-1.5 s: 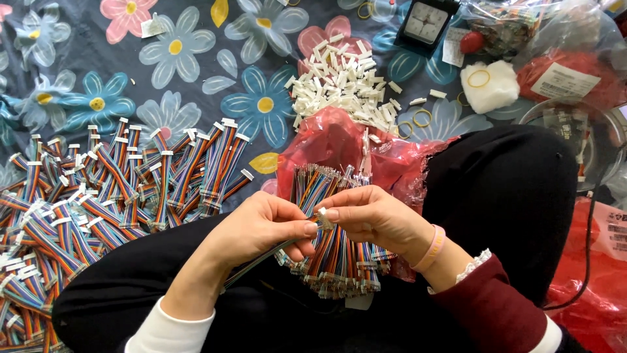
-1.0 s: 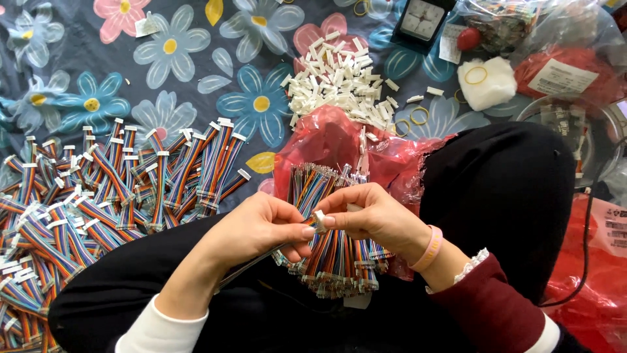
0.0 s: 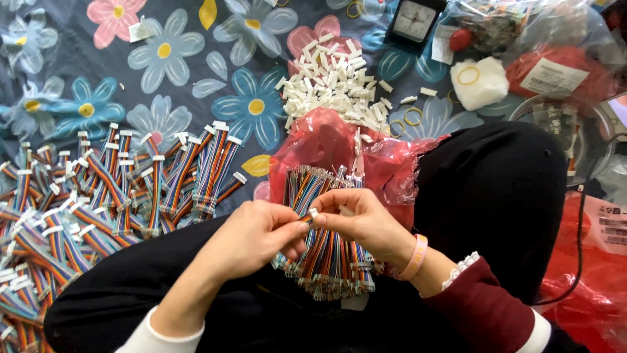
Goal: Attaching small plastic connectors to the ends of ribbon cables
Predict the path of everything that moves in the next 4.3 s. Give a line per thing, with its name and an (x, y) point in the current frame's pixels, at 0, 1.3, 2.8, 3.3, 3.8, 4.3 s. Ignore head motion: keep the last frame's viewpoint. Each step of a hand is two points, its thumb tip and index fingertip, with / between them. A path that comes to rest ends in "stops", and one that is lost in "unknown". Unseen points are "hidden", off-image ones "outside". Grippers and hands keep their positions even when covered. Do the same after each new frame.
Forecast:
rainbow ribbon cable: (274, 245) (234, 212) hidden hidden hidden hidden
rainbow ribbon cable: hidden hidden (283, 188) (277, 206) (315, 261) (317, 270)
small white plastic connector: (313, 214) (274, 193) hidden hidden hidden hidden
left hand: (306, 229)/(309, 246) (261, 202)/(270, 206) (313, 220)/(319, 207) (273, 188)/(285, 186) (329, 230)/(335, 240) (329, 222)/(342, 229)
right hand: (314, 219)/(312, 213) (322, 195)/(314, 202) (308, 230)/(325, 250) (304, 250)/(319, 258) (326, 192)/(337, 229) (313, 198)/(318, 214)

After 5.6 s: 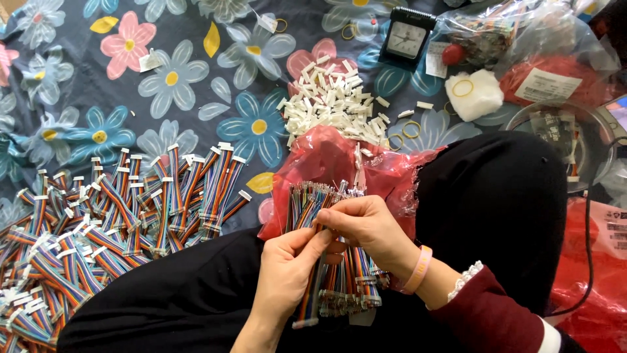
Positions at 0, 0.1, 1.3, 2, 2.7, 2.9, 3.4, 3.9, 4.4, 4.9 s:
rainbow ribbon cable: (313, 275) (313, 276) (291, 276) (295, 288) (270, 284) (268, 281) (269, 280) (273, 279) (282, 257) (278, 252)
small white plastic connector: hidden hidden (324, 220) (315, 247) (316, 240) (317, 241) (317, 242) (316, 237) (320, 231) (324, 221)
handful of white plastic connectors: hidden hidden (340, 214) (352, 231) (363, 247) hidden hidden hidden hidden hidden
left hand: (330, 233)/(342, 236) (329, 234)/(338, 237) (314, 246)/(322, 250) (327, 269)/(331, 275) (312, 258)/(312, 271) (311, 260)/(315, 262) (314, 259)/(314, 263) (317, 250)/(316, 262) (315, 242)/(312, 260) (316, 233)/(300, 247)
right hand: (321, 215)/(318, 226) (328, 201)/(317, 226) (322, 226)/(310, 210) (320, 251)/(313, 250) (322, 241)/(313, 241) (325, 246)/(316, 240) (321, 244)/(315, 236) (317, 242)/(313, 239) (317, 234)/(315, 232) (322, 224)/(321, 220)

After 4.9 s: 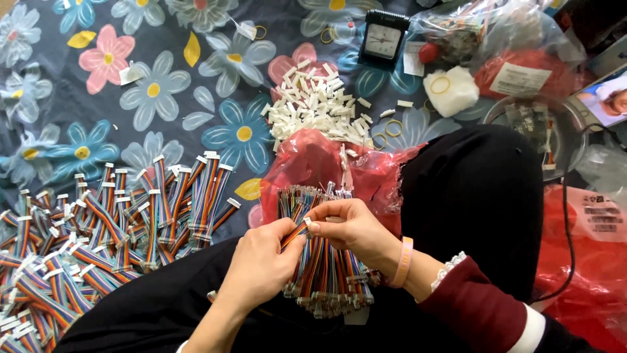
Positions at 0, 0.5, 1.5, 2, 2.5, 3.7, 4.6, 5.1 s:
rainbow ribbon cable: (265, 257) hidden hidden hidden hidden (167, 226) stops
rainbow ribbon cable: hidden hidden hidden hidden (294, 184) (272, 220) (304, 285) (306, 277)
small white plastic connector: (309, 224) hidden hidden hidden hidden (183, 192) stops
handful of white plastic connectors: hidden (355, 189) (335, 202) hidden hidden hidden hidden hidden
left hand: (302, 236)/(287, 251) (225, 246)/(219, 230) unknown
right hand: (308, 226)/(307, 223) (348, 161)/(338, 163) (324, 182)/(315, 176) unknown

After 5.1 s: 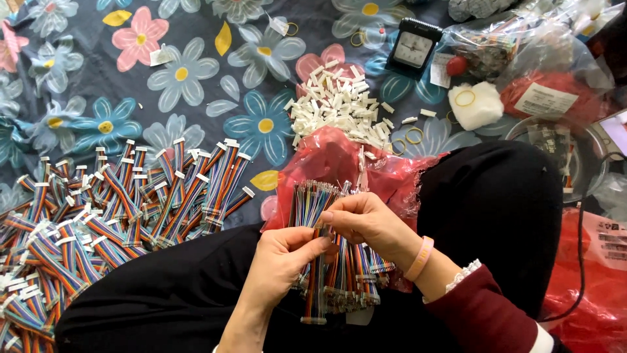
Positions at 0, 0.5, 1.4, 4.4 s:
left hand: (331, 241)/(335, 250) (328, 240)/(332, 247) (331, 230)/(338, 228) unknown
right hand: (324, 215)/(331, 230) (323, 216)/(327, 232) (325, 206)/(323, 223) (319, 239)/(306, 213)

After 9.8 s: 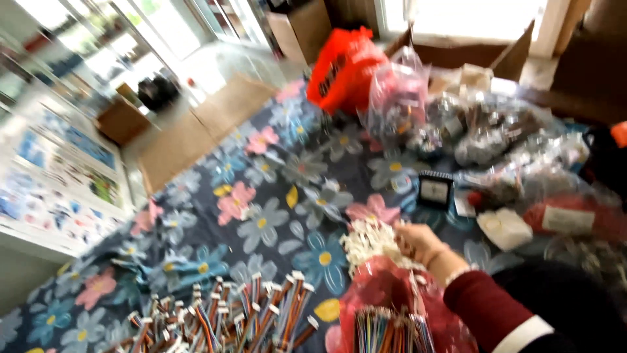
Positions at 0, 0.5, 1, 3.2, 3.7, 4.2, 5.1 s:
small white plastic connector: hidden hidden hidden outside outside (385, 350) (383, 333)
handful of white plastic connectors: hidden (400, 243) (409, 257) hidden outside outside (413, 349)
right hand: (396, 224)/(396, 234) (387, 227)/(390, 228) (391, 243)/(388, 236) outside outside (393, 352)/outside (382, 331)/(381, 330)

